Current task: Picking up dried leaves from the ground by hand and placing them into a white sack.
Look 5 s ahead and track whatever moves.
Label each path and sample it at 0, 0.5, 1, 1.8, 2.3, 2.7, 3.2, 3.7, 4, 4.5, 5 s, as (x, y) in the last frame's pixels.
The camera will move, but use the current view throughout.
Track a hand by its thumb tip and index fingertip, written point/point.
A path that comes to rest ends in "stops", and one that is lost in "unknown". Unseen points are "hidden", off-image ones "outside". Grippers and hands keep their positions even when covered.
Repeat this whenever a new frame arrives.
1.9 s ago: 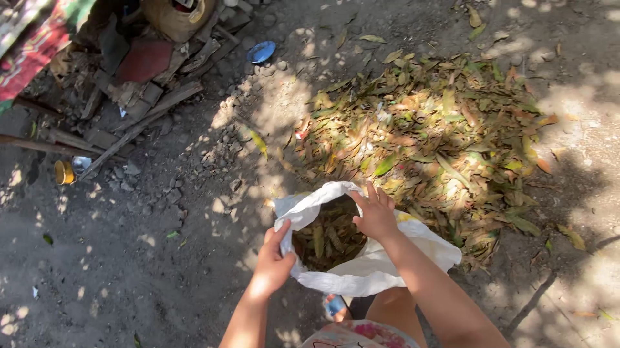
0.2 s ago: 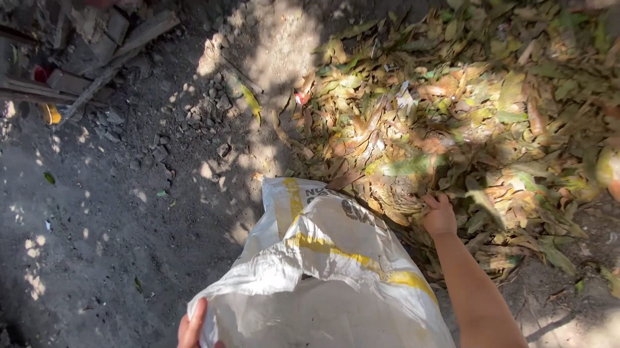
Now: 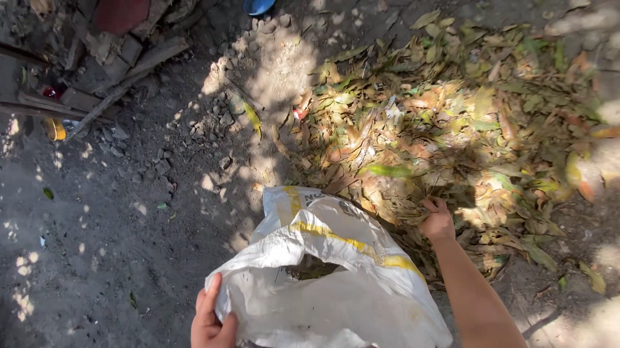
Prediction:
white woven sack with yellow stripe: (325, 276) (318, 296) (309, 318) (290, 317) (288, 317) (279, 308) (288, 316) (284, 308) (277, 317) (273, 316) (267, 316)
handful of dried leaves: (417, 198) (417, 211) (420, 250) (355, 328) (326, 334) (304, 345) (295, 296) (282, 323) (286, 300) (293, 298) (295, 266)
left hand: (231, 313)/(218, 276) (235, 310)/(223, 276) (236, 309)/(227, 276) (235, 310)/(227, 271) (235, 310)/(228, 268) (233, 303)/(225, 262) (235, 320)/(232, 279) (232, 305)/(219, 264) (230, 324)/(224, 281) (237, 321)/(227, 281) (229, 324)/(233, 296)
right hand: (429, 216)/(421, 202) (436, 239)/(436, 213) (436, 262)/(444, 243) (374, 346)/(376, 326) outside/(344, 327) outside/(322, 324) (307, 288)/(298, 264) (289, 321)/(279, 313) (280, 293)/(277, 282) (275, 284)/(269, 268) (289, 244)/(301, 224)

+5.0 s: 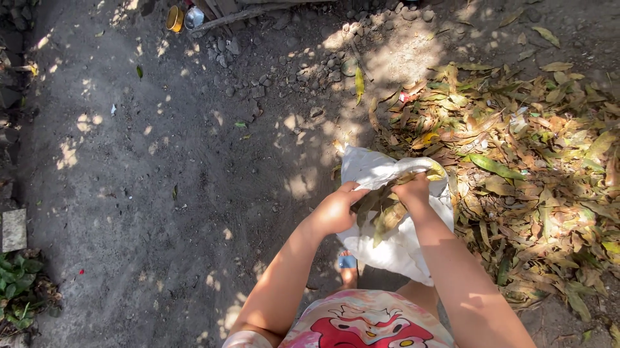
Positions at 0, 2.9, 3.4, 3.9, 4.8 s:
white woven sack with yellow stripe: (395, 215) (378, 209) (391, 218) (392, 230) (369, 229)
handful of dried leaves: hidden (515, 229) (545, 224) (556, 224) (434, 244)
left hand: (351, 211)/(369, 189) (313, 202)/(311, 168) (330, 205)/(335, 184) (333, 205)/(339, 182) (351, 200)/(358, 186)
right hand: (391, 184)/(408, 172) (511, 238)/(524, 241) (534, 243)/(543, 248) (540, 245)/(554, 244) (450, 256)/(462, 242)

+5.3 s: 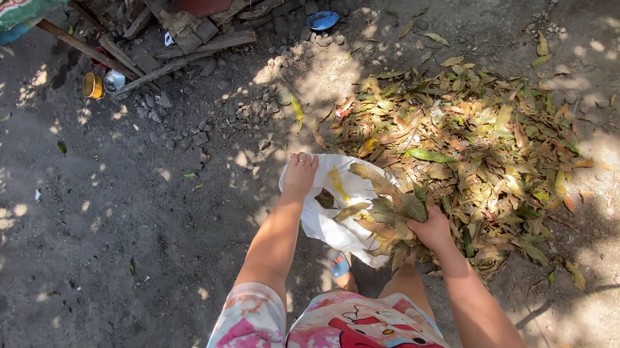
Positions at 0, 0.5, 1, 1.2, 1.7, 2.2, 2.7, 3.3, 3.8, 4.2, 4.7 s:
white woven sack with yellow stripe: (339, 205) (348, 217) (350, 215) (354, 214) (363, 215) (363, 221) (363, 221) (345, 213) (352, 214) (347, 214) (345, 217)
handful of dried leaves: (392, 215) (377, 222) (375, 214) (362, 220) (350, 238) (357, 237) (351, 224) (335, 207) (346, 207) (348, 216) hidden
left hand: (308, 171)/(315, 151) (343, 156)/(337, 167) (336, 196)/(313, 167) (318, 194)/(312, 190) (334, 211)/(334, 203) (344, 234)/(348, 234) (323, 213)/(327, 211) (279, 185)/(285, 182) (292, 192)/(297, 188) (270, 197)/(274, 193) (266, 201)/(272, 196)
right hand: (408, 220)/(416, 205) (389, 229)/(394, 210) (388, 218)/(392, 198) (373, 221)/(377, 201) (343, 222)/(339, 208) (345, 193)/(343, 191) (357, 190)/(357, 186) (375, 211)/(367, 202) (356, 235)/(372, 219) (394, 239)/(398, 237) (427, 235)/(429, 227)

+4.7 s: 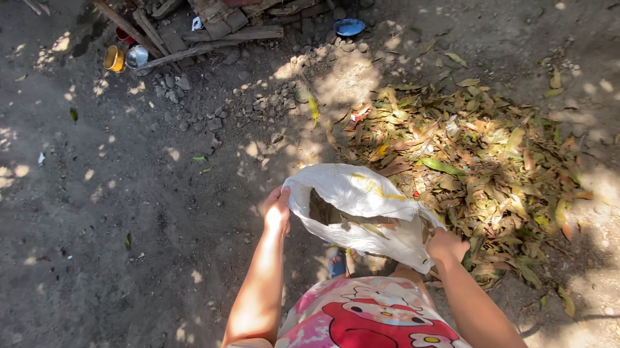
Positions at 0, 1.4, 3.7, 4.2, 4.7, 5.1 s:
white woven sack with yellow stripe: (360, 213) (378, 207) hidden hidden (361, 212) (373, 208)
handful of dried leaves: hidden hidden (424, 193) (425, 193) (449, 189) (466, 191)
left hand: (287, 186)/(292, 183) (289, 170)/(296, 167) unknown
right hand: (436, 240)/(438, 233) (487, 194)/(487, 198) (430, 204)/(424, 188) (437, 202)/(432, 193) (454, 200)/(456, 190) (476, 199)/(479, 190)

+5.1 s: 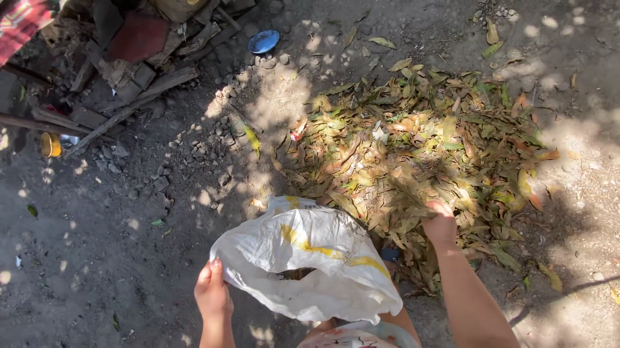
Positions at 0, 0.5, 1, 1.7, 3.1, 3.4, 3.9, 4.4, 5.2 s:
white woven sack with yellow stripe: (305, 263) (297, 279) (299, 296) (288, 290) (292, 283) (290, 288) (292, 284) (301, 277) (312, 262)
handful of dried leaves: (412, 208) (420, 217) (380, 234) (333, 298) (304, 274) (296, 268) (288, 263) hidden hidden
left hand: (216, 261)/(220, 254) (223, 271)/(220, 261) (233, 291)/(242, 278) (250, 269)/(238, 232) (259, 294)/(258, 252) (256, 304)/(258, 261) (254, 298)/(255, 258) (245, 281)/(239, 243) (249, 257)/(239, 222)
right hand: (424, 215)/(425, 204) (429, 226)/(435, 211) (398, 250)/(397, 229) (356, 306)/(341, 291) (304, 270)/(297, 261) (297, 261)/(292, 246) (289, 277)/(289, 242) (295, 275)/(291, 255) (385, 250)/(389, 234)

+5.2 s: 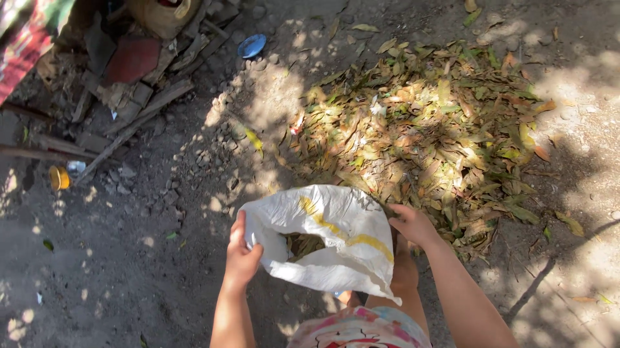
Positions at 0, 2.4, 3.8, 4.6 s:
white woven sack with yellow stripe: (320, 240) (312, 232) (311, 272) (317, 276)
handful of dried leaves: hidden (422, 177) (407, 196) (355, 221)
left hand: (259, 244)/(244, 212) (252, 279)/(231, 253) (251, 270)/(245, 255) (262, 277)/(261, 258)
right hand: (389, 220)/(391, 205) (423, 188)/(439, 180) (411, 216)/(427, 197) (362, 237)/(371, 215)

